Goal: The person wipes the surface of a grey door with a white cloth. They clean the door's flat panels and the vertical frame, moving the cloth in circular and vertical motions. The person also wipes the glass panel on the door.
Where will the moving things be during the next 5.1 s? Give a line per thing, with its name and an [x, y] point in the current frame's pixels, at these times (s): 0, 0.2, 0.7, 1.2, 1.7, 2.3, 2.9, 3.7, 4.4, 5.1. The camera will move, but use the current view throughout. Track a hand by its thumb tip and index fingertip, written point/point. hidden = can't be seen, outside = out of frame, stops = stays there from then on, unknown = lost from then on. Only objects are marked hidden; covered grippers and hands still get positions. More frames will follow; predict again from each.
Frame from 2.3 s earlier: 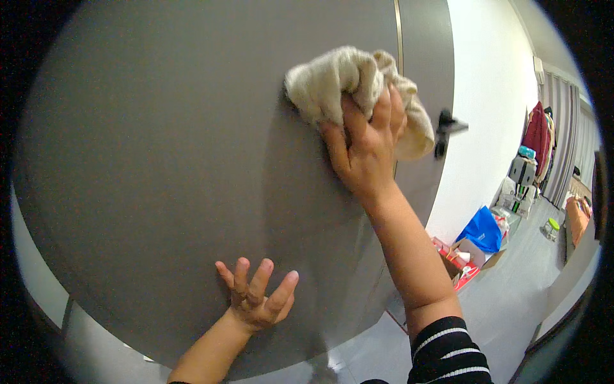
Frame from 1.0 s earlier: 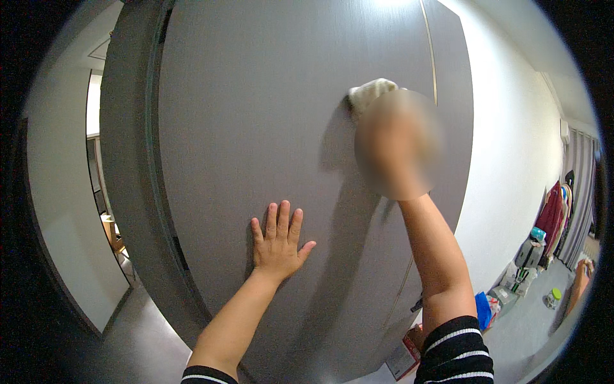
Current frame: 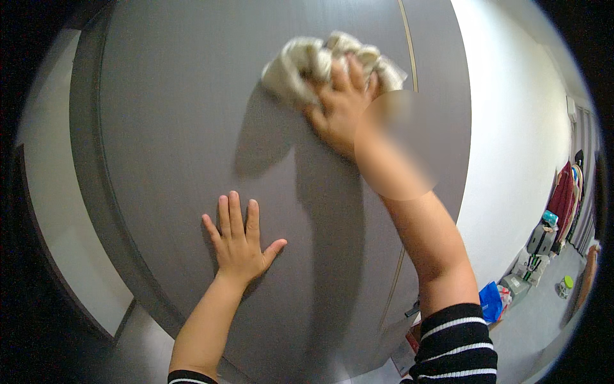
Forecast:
white cloth: [328, 69] [334, 183] [309, 15] [329, 18] [313, 103] [289, 171] [317, 232] [329, 252] [420, 149] [359, 234]
left hand: [281, 240]/[249, 201] [279, 234]/[249, 192] [284, 233]/[257, 190] [281, 232]/[254, 189] [278, 228]/[252, 184] [278, 224]/[256, 183] [337, 244]/[290, 185] [325, 256]/[330, 239] [417, 148]/[430, 135] [347, 253]/[360, 238]
right hand: [308, 109]/[315, 90] [321, 208]/[313, 184] [285, 56]/[302, 32] [308, 58]/[325, 26] [306, 140]/[307, 117] [287, 191]/[276, 184] [311, 199]/[293, 192] [375, 216]/[382, 193] [378, 225]/[383, 205] [376, 252]/[375, 236]

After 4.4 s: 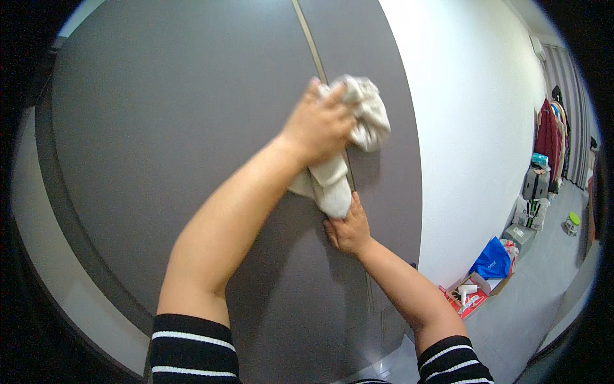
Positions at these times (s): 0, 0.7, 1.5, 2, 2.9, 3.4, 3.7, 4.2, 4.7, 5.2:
white cloth: [345, 134] [305, 237] [251, 319] [184, 257] [329, 290] [419, 268] [391, 295] [407, 253] [381, 245] [358, 263]
left hand: [342, 134]/[353, 116] [298, 258]/[307, 241] [242, 324]/[249, 317] [194, 272]/[171, 255] [327, 300]/[329, 294] [384, 290]/[380, 280] [375, 295]/[377, 290] [379, 295]/[378, 292] [383, 308]/[381, 295] [384, 309]/[381, 294]
right hand: [326, 223]/[323, 202] [335, 249]/[328, 233] [347, 253]/[339, 237] [350, 256]/[342, 235] [320, 324]/[349, 280] [425, 277]/[428, 255] [395, 311]/[384, 297] [408, 259]/[411, 238] [367, 266]/[358, 265] [343, 277]/[338, 274]

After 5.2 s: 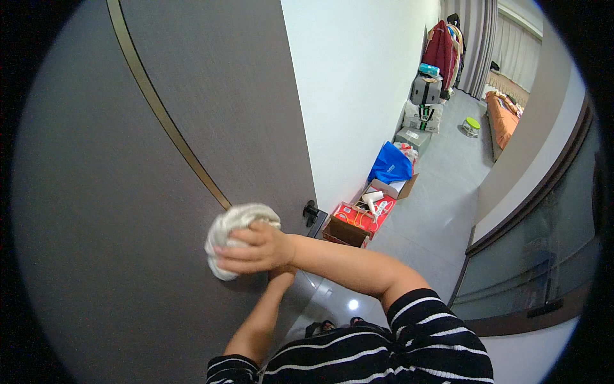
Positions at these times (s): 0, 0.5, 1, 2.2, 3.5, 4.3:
white cloth: [240, 236] [189, 152] [165, 16] outside hidden hidden
left hand: [296, 256]/[286, 241] [270, 263]/[261, 251] [219, 257]/[198, 240] [227, 252]/[211, 235] [238, 196]/[214, 164] [245, 206]/[226, 173]
right hand: [229, 260]/[220, 263] [176, 206]/[159, 175] [129, 68]/[148, 5] outside unknown

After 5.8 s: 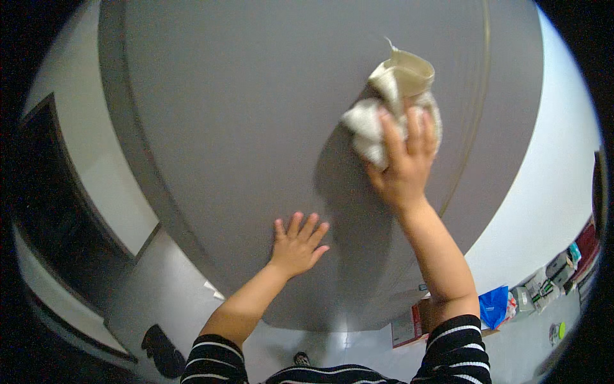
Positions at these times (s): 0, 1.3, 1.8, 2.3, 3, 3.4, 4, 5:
white cloth: [395, 110] [178, 211] [120, 102] [117, 123] [112, 117] [107, 73] [104, 12] [156, 212]
left hand: [325, 247]/[326, 223] [166, 212]/[144, 195] [156, 184]/[138, 156] [160, 197]/[146, 168] [150, 179]/[137, 150] [127, 120]/[120, 93] [121, 128]/[114, 99] [170, 228]/[168, 200]
right hand: [372, 149]/[380, 116] [176, 222]/[169, 215] [124, 111]/[115, 93] [127, 137]/[113, 125] [123, 126]/[105, 110] [111, 81]/[105, 60] [96, 19]/outside [158, 211]/[157, 207]

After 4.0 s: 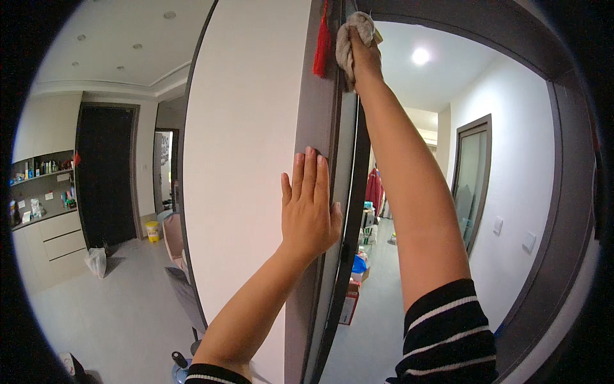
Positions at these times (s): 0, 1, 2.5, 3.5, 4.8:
white cloth: [355, 46] [319, 320] [319, 324] [495, 308] [557, 270]
left hand: [333, 204]/[319, 157] [310, 341]/[285, 322] [304, 339]/[302, 326] [491, 294]/[488, 290] [563, 283]/[567, 268]
right hand: [351, 27]/[357, 29] [301, 336]/[316, 315] [313, 323]/[314, 316] [523, 296]/[525, 285] [575, 271]/[585, 258]

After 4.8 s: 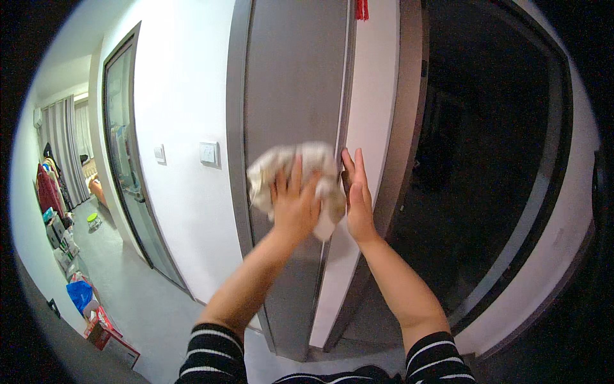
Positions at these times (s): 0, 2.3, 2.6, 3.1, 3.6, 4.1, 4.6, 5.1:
white cloth: [296, 182] [353, 229] [319, 91] [517, 264] [562, 257] [397, 242] [373, 270] [389, 267]
frosted glass door with dark frame: [401, 206] [401, 206] [401, 206] [401, 206] [401, 206] [401, 206] [329, 186] [345, 176]
left hand: [320, 194]/[317, 172] [349, 227]/[356, 211] [333, 94]/[321, 74] [509, 268]/[514, 247] [556, 268]/[563, 246] [399, 257]/[390, 244] [375, 281]/[380, 269] [401, 283]/[408, 276]
right hand: [358, 183]/[360, 150] [444, 263]/[431, 253] [470, 276]/[464, 260] [546, 248]/[557, 248] unknown

